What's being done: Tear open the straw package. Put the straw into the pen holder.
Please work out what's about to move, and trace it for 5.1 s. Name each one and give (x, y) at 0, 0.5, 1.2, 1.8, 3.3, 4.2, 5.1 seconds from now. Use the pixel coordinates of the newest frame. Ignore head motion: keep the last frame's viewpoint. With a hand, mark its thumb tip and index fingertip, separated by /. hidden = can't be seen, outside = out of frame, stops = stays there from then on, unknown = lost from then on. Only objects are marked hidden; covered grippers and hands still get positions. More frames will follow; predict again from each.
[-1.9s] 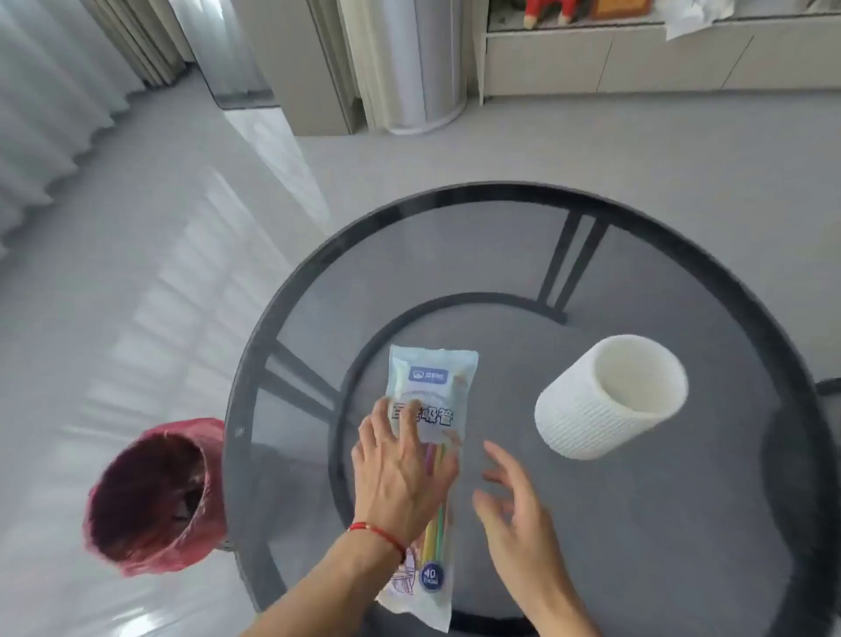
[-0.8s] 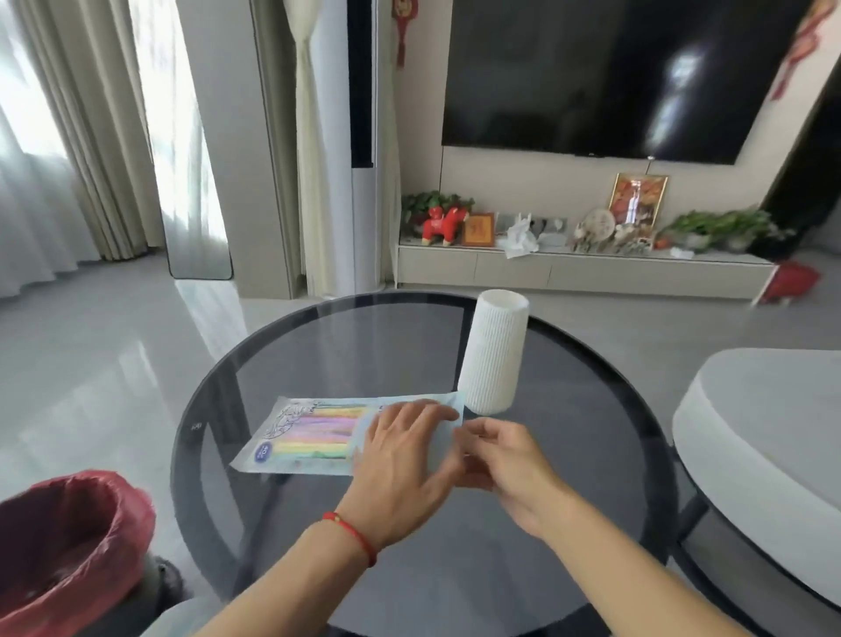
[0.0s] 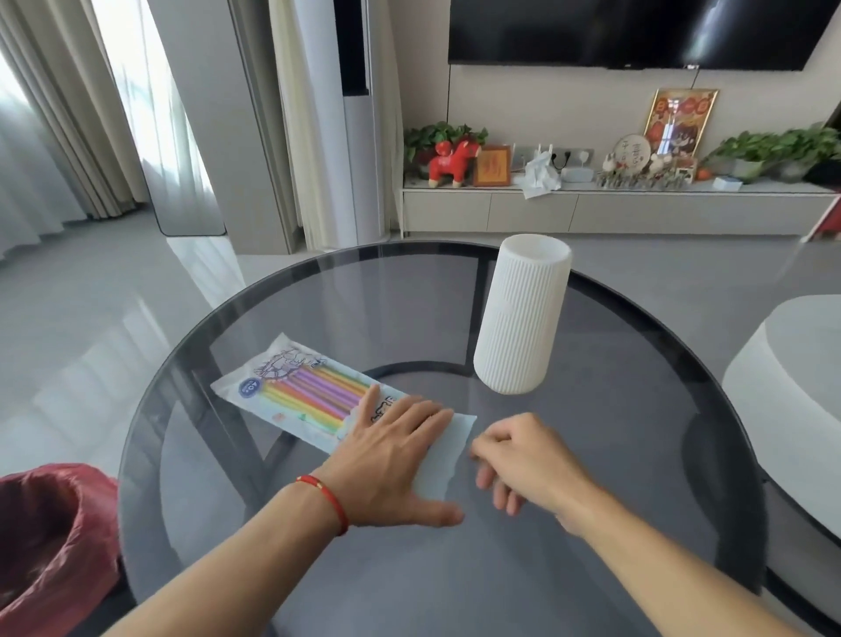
plastic straw package: (344, 408) (338, 420) (332, 407) (337, 409) (318, 410) (293, 414) (291, 419)
bunch of colored straws: hidden hidden hidden hidden hidden (441, 395) (507, 390)
left hand: (464, 503)/(449, 407) (441, 516)/(443, 405) (431, 448)/(431, 378) (443, 441)/(418, 416) (394, 453)/(409, 377) (373, 425)/(394, 384) (372, 426)/(397, 391)
right hand: (482, 446)/(476, 468) (450, 446)/(446, 457) (427, 426)/(418, 430) (437, 426)/(432, 437) (408, 441)/(405, 413) (505, 366)/(505, 373) (500, 362)/(482, 378)

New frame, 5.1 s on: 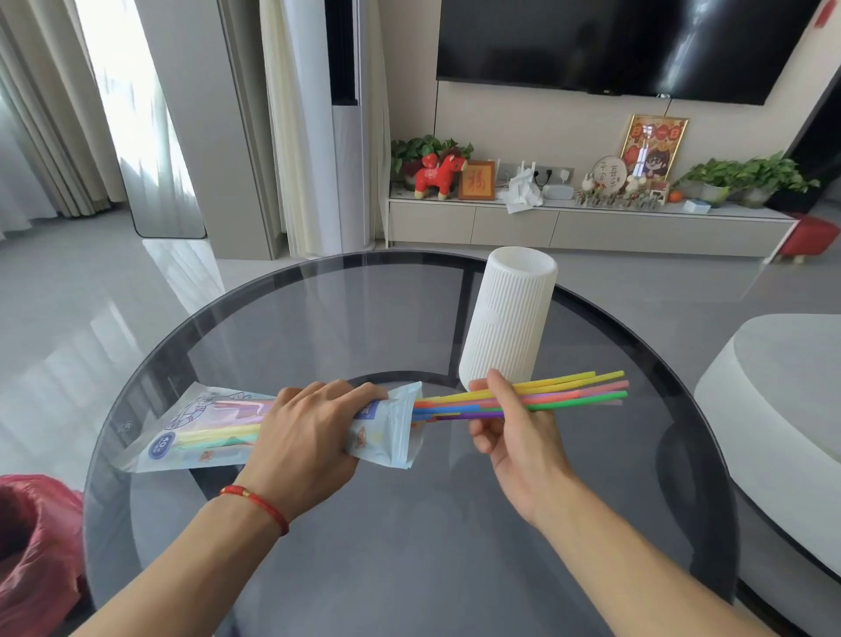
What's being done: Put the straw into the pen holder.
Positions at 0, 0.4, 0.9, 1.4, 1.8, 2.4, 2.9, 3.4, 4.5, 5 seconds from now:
plastic straw package: (276, 428) (242, 442) (251, 450) (251, 450) (251, 450) (249, 453) (248, 451) (247, 450) (249, 462) (246, 466)
bunch of colored straws: (493, 401) (627, 366) (565, 255) (468, 311) (539, 331) (528, 386) (712, 169) (534, 265) stops
left hand: (357, 436)/(384, 401) (356, 470)/(368, 407) (475, 463)/(442, 374) (458, 432)/(448, 438) (430, 487)/(450, 403) (404, 436)/(419, 415) (383, 425)/(398, 413) (378, 420)/(392, 406) (368, 486)/(393, 392) (363, 491)/(403, 389)
right hand: (486, 373)/(468, 389) (610, 341)/(593, 363) (514, 265)/(529, 290) (419, 319)/(453, 340) (495, 325)/(537, 367) (489, 389)/(512, 438) (640, 160)/(621, 192) (521, 220)/(530, 245) (455, 423)/(451, 423) (466, 415)/(466, 412)

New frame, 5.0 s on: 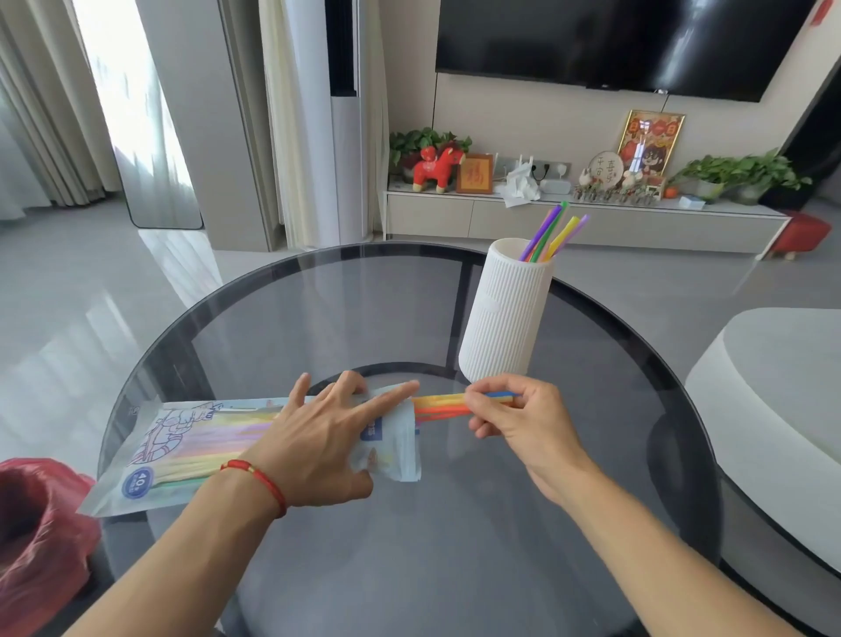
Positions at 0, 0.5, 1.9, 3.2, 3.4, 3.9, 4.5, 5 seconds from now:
plastic straw package: (256, 447) (226, 462) (218, 474) (226, 472) (228, 472) (229, 471) (243, 469) (244, 389)
bunch of colored straws: (427, 408) (452, 416) (545, 360) (588, 149) (550, 201) (536, 244) (528, 250) (528, 250)
left hand: (368, 471)/(407, 375) (412, 436)/(397, 430) (418, 463)/(423, 443) (425, 431)/(437, 404) (425, 432)/(437, 404) (424, 444)/(428, 405) (372, 539)/(404, 407) (347, 456)/(397, 377)
right hand: (466, 400)/(467, 397) (528, 385)/(529, 377) (502, 375)/(503, 414) (545, 183)/(546, 221) (529, 181)/(537, 218) (551, 164)/(540, 181) (525, 372)/(508, 391) (417, 420)/(407, 432)

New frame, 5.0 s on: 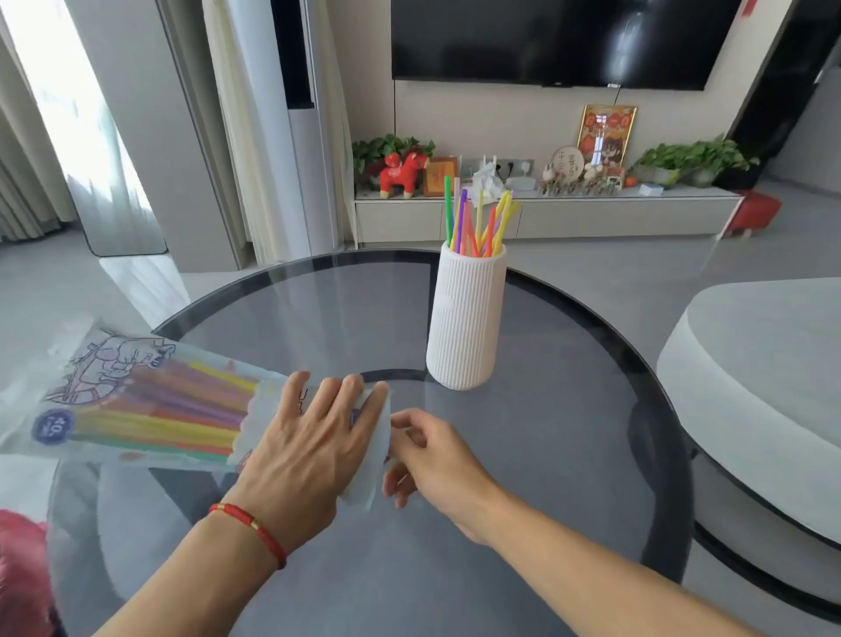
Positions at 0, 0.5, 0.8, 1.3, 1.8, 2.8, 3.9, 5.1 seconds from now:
plastic straw package: (197, 414) (219, 464) (205, 472) (183, 503) (172, 518) (172, 525) (206, 504) (206, 502)
bunch of colored straws: hidden (385, 429) (383, 416) (413, 416) (437, 411) (492, 348) (486, 190) (468, 243)
left hand: (314, 472)/(361, 385) (321, 492)/(360, 397) (327, 487)/(368, 383) (390, 450)/(377, 430) (388, 438)/(367, 445) (389, 471)/(371, 453) (399, 447)/(405, 381) (411, 517)/(394, 404)
right hand: (386, 427)/(377, 440) (385, 433)/(384, 424) (422, 413)/(421, 406) (476, 384)/(482, 378) (431, 378)/(420, 401) (480, 328)/(485, 365) (472, 187)/(476, 220) (458, 220)/(462, 166)

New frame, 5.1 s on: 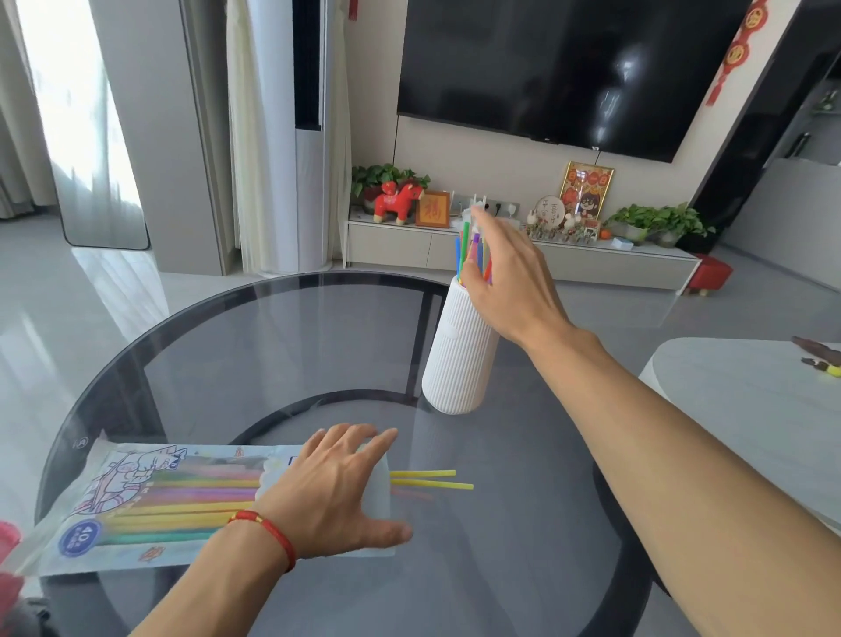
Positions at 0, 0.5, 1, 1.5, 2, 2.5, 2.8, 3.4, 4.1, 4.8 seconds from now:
plastic straw package: (213, 504) (215, 494) (223, 405) (229, 471) (213, 481) (198, 493) (185, 501) (193, 501) (211, 498) (211, 493)
bunch of colored straws: hidden hidden (402, 479) (390, 447) (391, 445) (431, 429) (481, 411) (513, 328) (472, 368) (603, 211)
left hand: (410, 530)/(396, 423) (359, 522)/(386, 423) (333, 478)/(405, 411) (320, 495)/(392, 405) (413, 453)/(395, 423) (391, 451)/(373, 454) (381, 466)/(370, 457) (386, 468)/(376, 455) (387, 455)/(392, 437) (370, 434)/(379, 410)
right hand: (472, 260)/(478, 213) (445, 424)/(441, 448) (406, 449)/(383, 472) (415, 436)/(409, 433) (423, 434)/(422, 432) (472, 413)/(443, 404) (462, 396)/(451, 419) (470, 329)/(474, 363) (433, 404)/(455, 430) (532, 227)/(520, 247)

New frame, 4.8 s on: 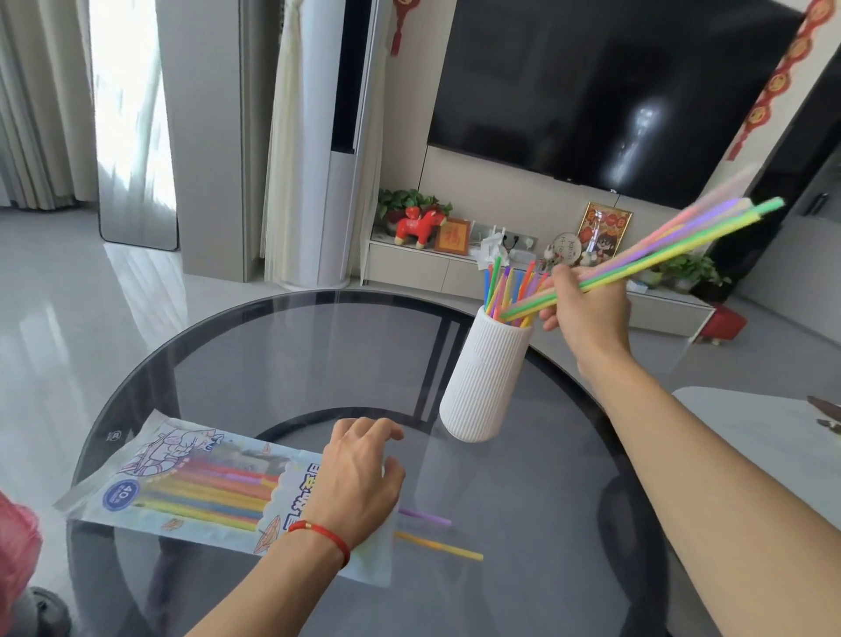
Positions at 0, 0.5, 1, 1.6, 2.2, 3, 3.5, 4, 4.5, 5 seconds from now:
plastic straw package: (236, 496) (238, 491) (239, 490) (241, 490) (249, 500) (255, 476) (265, 479) (239, 490) (221, 497) (222, 496)
bunch of colored straws: (631, 260) (548, 271) (519, 309) stops
bunch of colored straws: hidden hidden hidden hidden hidden (414, 474) (418, 467) (416, 471) (442, 465) (498, 448)
left hand: (391, 453)/(401, 430) (394, 457)/(403, 431) (397, 460)/(406, 434) (389, 584)/(401, 445) (373, 534)/(395, 446) (346, 512)/(404, 421) (400, 545)/(413, 425) (411, 487)/(397, 467) (406, 479)/(385, 474) (407, 490)/(386, 485)
right hand: (562, 269)/(549, 287) (520, 253)/(533, 264) (527, 248)/(520, 257) (521, 294)/(513, 275) (455, 468)/(465, 508) (432, 469)/(423, 465) (443, 463)/(440, 455) (474, 447)/(468, 453) (453, 442)/(439, 444) (459, 437)/(444, 463)

